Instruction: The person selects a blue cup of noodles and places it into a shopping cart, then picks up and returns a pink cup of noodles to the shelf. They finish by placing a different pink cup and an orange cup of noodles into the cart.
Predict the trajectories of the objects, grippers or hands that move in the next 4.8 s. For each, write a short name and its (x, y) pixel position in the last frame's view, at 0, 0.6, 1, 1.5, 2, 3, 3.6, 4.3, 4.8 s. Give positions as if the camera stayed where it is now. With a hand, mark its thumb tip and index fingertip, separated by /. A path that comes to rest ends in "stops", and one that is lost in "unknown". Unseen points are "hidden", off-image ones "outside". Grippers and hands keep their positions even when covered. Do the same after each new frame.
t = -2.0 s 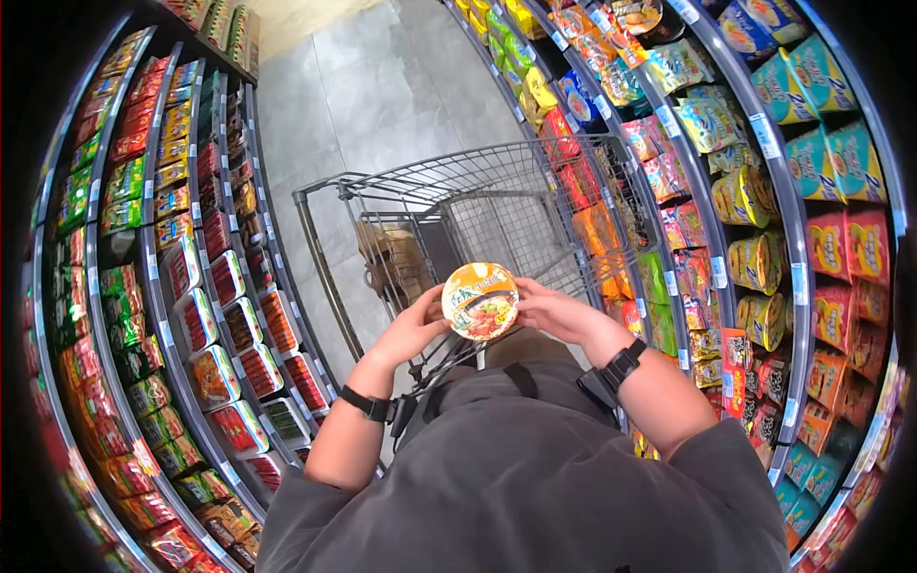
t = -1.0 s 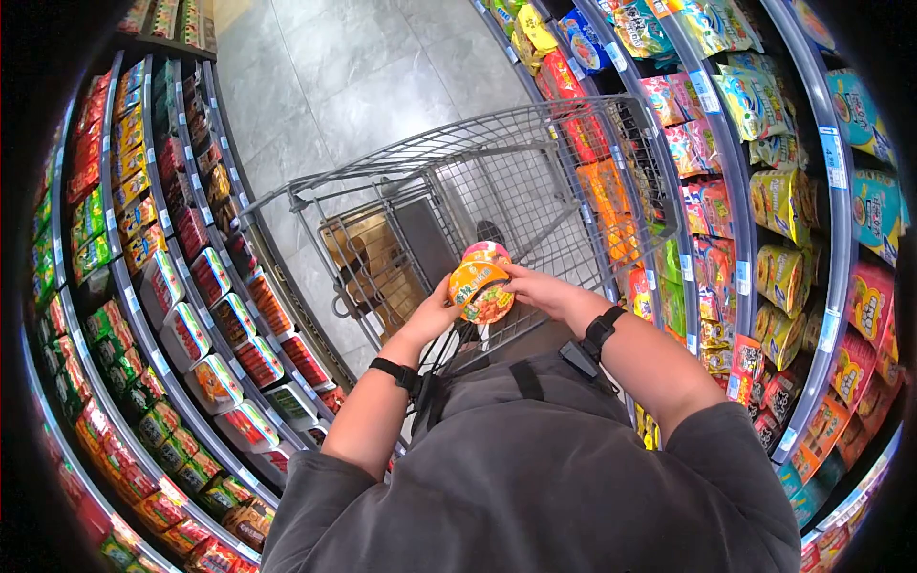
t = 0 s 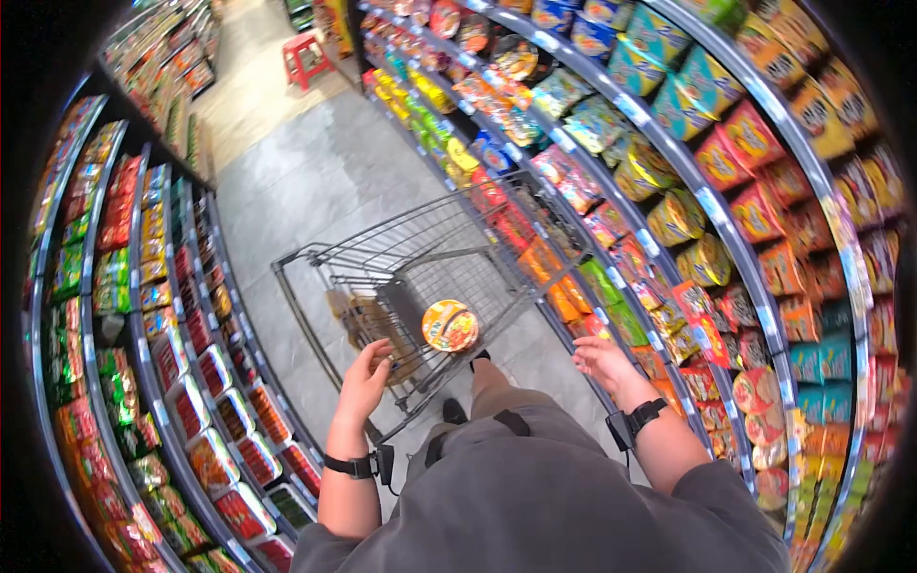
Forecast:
orange noodle cup: (800, 318) (800, 318) (800, 318) (800, 318) (800, 318) (806, 319) (777, 372) (723, 366) (544, 359)
left hand: (387, 363)/(387, 342) (496, 362)/(502, 346) (635, 371)/(641, 355) (719, 381)/(726, 368) (769, 343)/(779, 324) (795, 329)/(805, 295) (760, 390)/(777, 360) (697, 412)/(710, 363) (502, 415)/(502, 361)
right hand: (578, 349)/(574, 343) (645, 412)/(642, 409) (694, 460)/(693, 454) (738, 468)/(739, 463) (774, 421)/(780, 406) (802, 382)/(813, 353) (773, 430)/(786, 391) (734, 426)/(739, 374) (604, 422)/(586, 358)

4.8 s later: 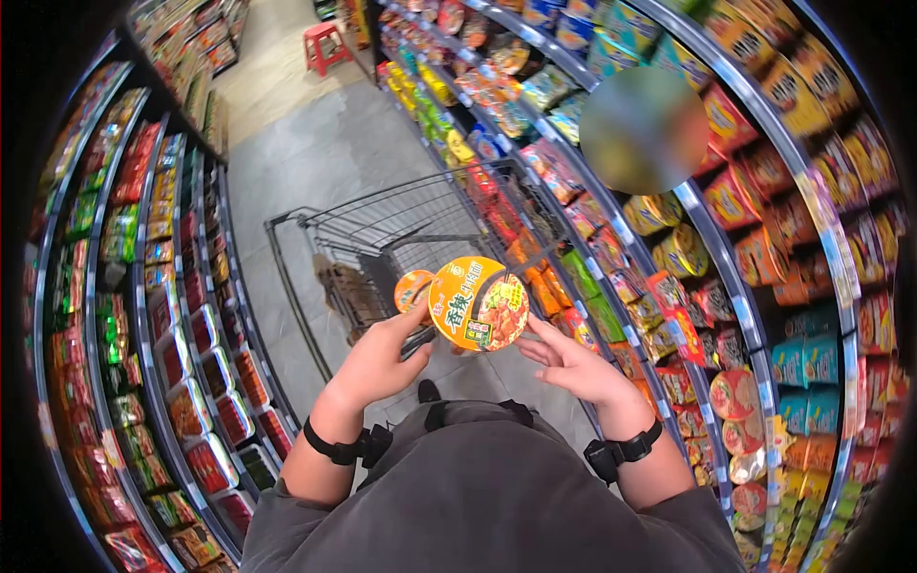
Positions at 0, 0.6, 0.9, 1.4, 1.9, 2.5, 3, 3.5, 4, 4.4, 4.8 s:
orange noodle cup: (477, 304) (393, 263) (388, 226) (416, 245) (422, 266) stops
left hand: (428, 349)/(432, 296) (354, 315)/(353, 269) (359, 255)/(354, 225) (390, 246)/(397, 253) (409, 269)/(411, 274) (392, 238)/(391, 238) (331, 277)/(335, 263) (382, 297)/(390, 282) (542, 290)/(548, 277) (677, 305)/(686, 289) (724, 288)/(735, 264)
right hand: (538, 379)/(524, 311) (444, 302)/(438, 262) (434, 244)/(426, 222) (433, 239)/(430, 239) (436, 259)/(436, 263) (445, 263)/(446, 264) (501, 268)/(493, 265) (578, 340)/(571, 330) (669, 389)/(664, 375) (735, 419)/(732, 403) (767, 390)/(762, 369)

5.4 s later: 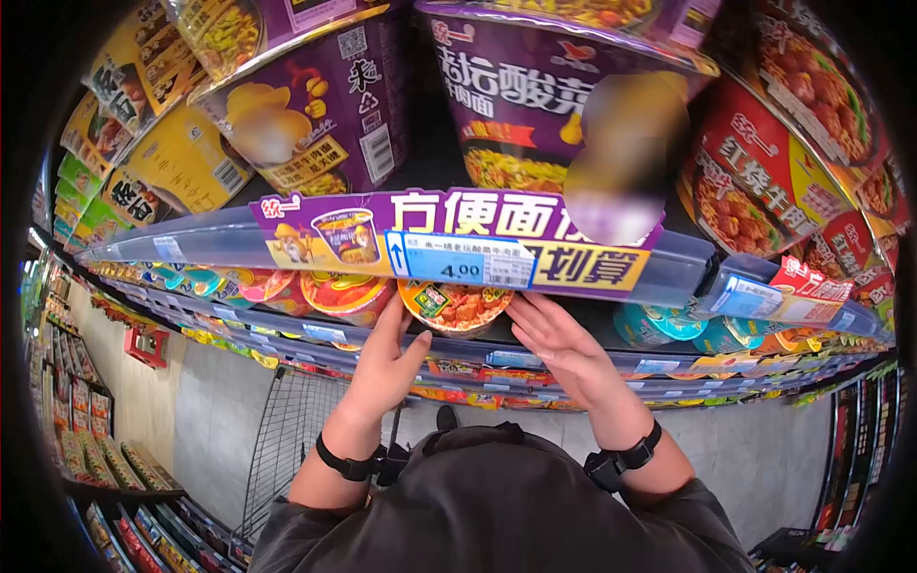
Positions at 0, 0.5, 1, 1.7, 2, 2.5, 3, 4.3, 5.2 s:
orange noodle cup: (456, 298) (489, 308) (507, 403) (347, 519) (289, 561) outside (259, 527) (312, 495) (311, 496)
left hand: (428, 339)/(414, 283) (440, 359)/(427, 288) (468, 483)/(456, 418) (359, 571)/(312, 535) outside/(274, 570) outside (266, 549)/(258, 535) (314, 505)/(316, 504) (276, 566)/(271, 557)
right hand: (542, 356)/(524, 292) (562, 365)/(548, 291) (589, 443)/(551, 382) (420, 548)/(383, 500) outside/(307, 547) outside/(283, 565) (261, 525)/(264, 513) (307, 490)/(311, 486) (306, 487)/(307, 485)

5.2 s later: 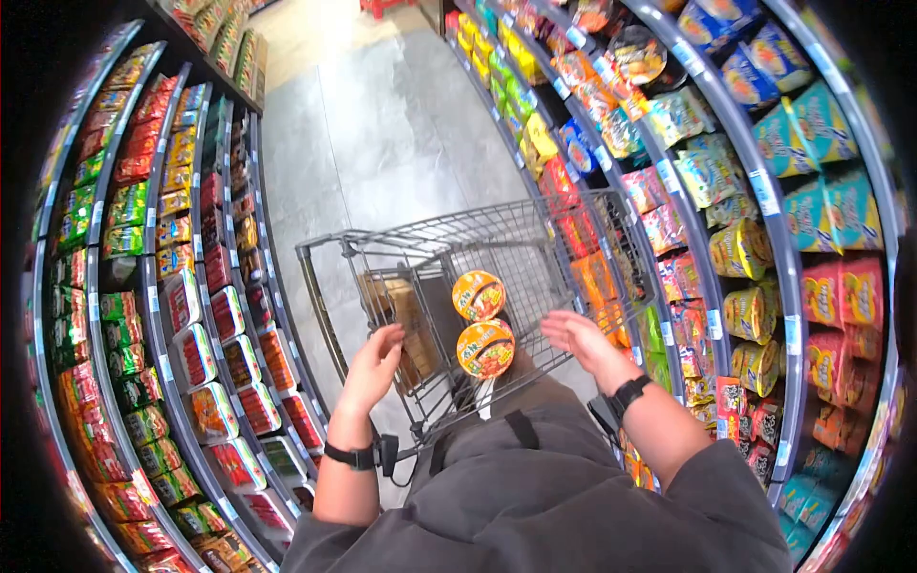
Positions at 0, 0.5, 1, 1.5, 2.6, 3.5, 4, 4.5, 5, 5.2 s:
pink noodle cup: (861, 294) (861, 294) (861, 294) (861, 294) (861, 294) (847, 387) (799, 452) (760, 489) (701, 499) (635, 509)
left hand: (398, 348)/(400, 328) (426, 393)/(433, 374) (527, 430)/(533, 408) (678, 457)/(685, 437) (809, 378)/(824, 353) (817, 379)/(841, 352) (767, 459)/(795, 432) (717, 505)/(750, 477) (627, 531)/(667, 496) (554, 536)/(584, 502)
right hand: (560, 321)/(548, 312) (610, 423)/(601, 406) (650, 463)/(645, 447) (707, 513)/(708, 499) (808, 473)/(813, 445) (824, 440)/(837, 407) (781, 505)/(793, 470) (746, 531)/(757, 497) (706, 536)/(711, 494) (665, 542)/(662, 496)

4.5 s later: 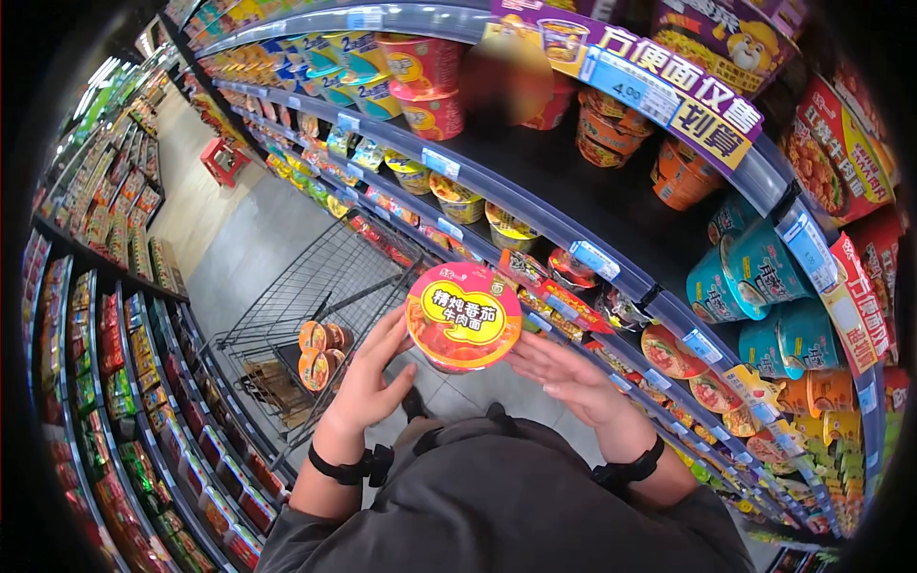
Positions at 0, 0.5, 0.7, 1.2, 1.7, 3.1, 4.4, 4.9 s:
orange noodle cup: (315, 370) (315, 370) (315, 370) (315, 370) (315, 370) (315, 370) (239, 363) (238, 401)
pink noodle cup: (463, 315) (308, 352) (251, 371) (196, 393) (201, 378) (294, 335) stops
left hand: (412, 368)/(413, 311) (297, 416)/(277, 362) (254, 428)/(233, 381) (206, 441)/(189, 407) (206, 420)/(196, 390) (289, 349)/(292, 348) (220, 382)/(219, 355) (233, 414)/(229, 373)
right hand: (548, 389)/(521, 331) (380, 405)/(357, 353) (304, 411)/(287, 368) (225, 418)/(217, 386) (219, 387)/(220, 369) (303, 325)/(308, 325) (263, 343)/(265, 354) (258, 402)/(266, 405)

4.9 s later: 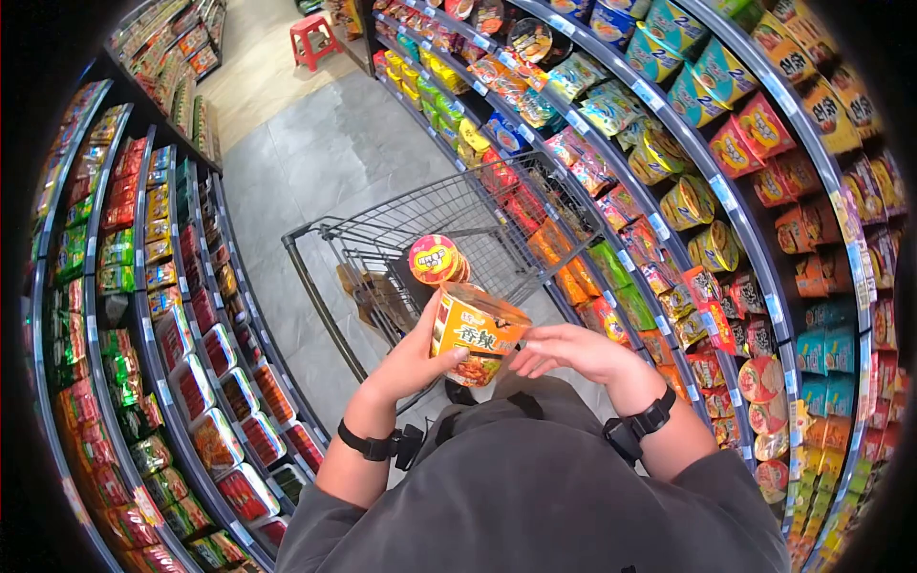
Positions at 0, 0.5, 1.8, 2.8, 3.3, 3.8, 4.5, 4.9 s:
orange noodle cup: (476, 334) (570, 338) (788, 363) (803, 308) stops
left hand: (467, 354)/(447, 287) (567, 372)/(567, 312) (775, 393)/(784, 338) (799, 319)/(808, 291) (794, 316)/(810, 280) (760, 336)/(759, 333) (598, 332)/(604, 331) (395, 338)/(398, 336)
right hand: (529, 343)/(511, 346) (603, 379)/(586, 361) (789, 427)/(789, 391) unknown

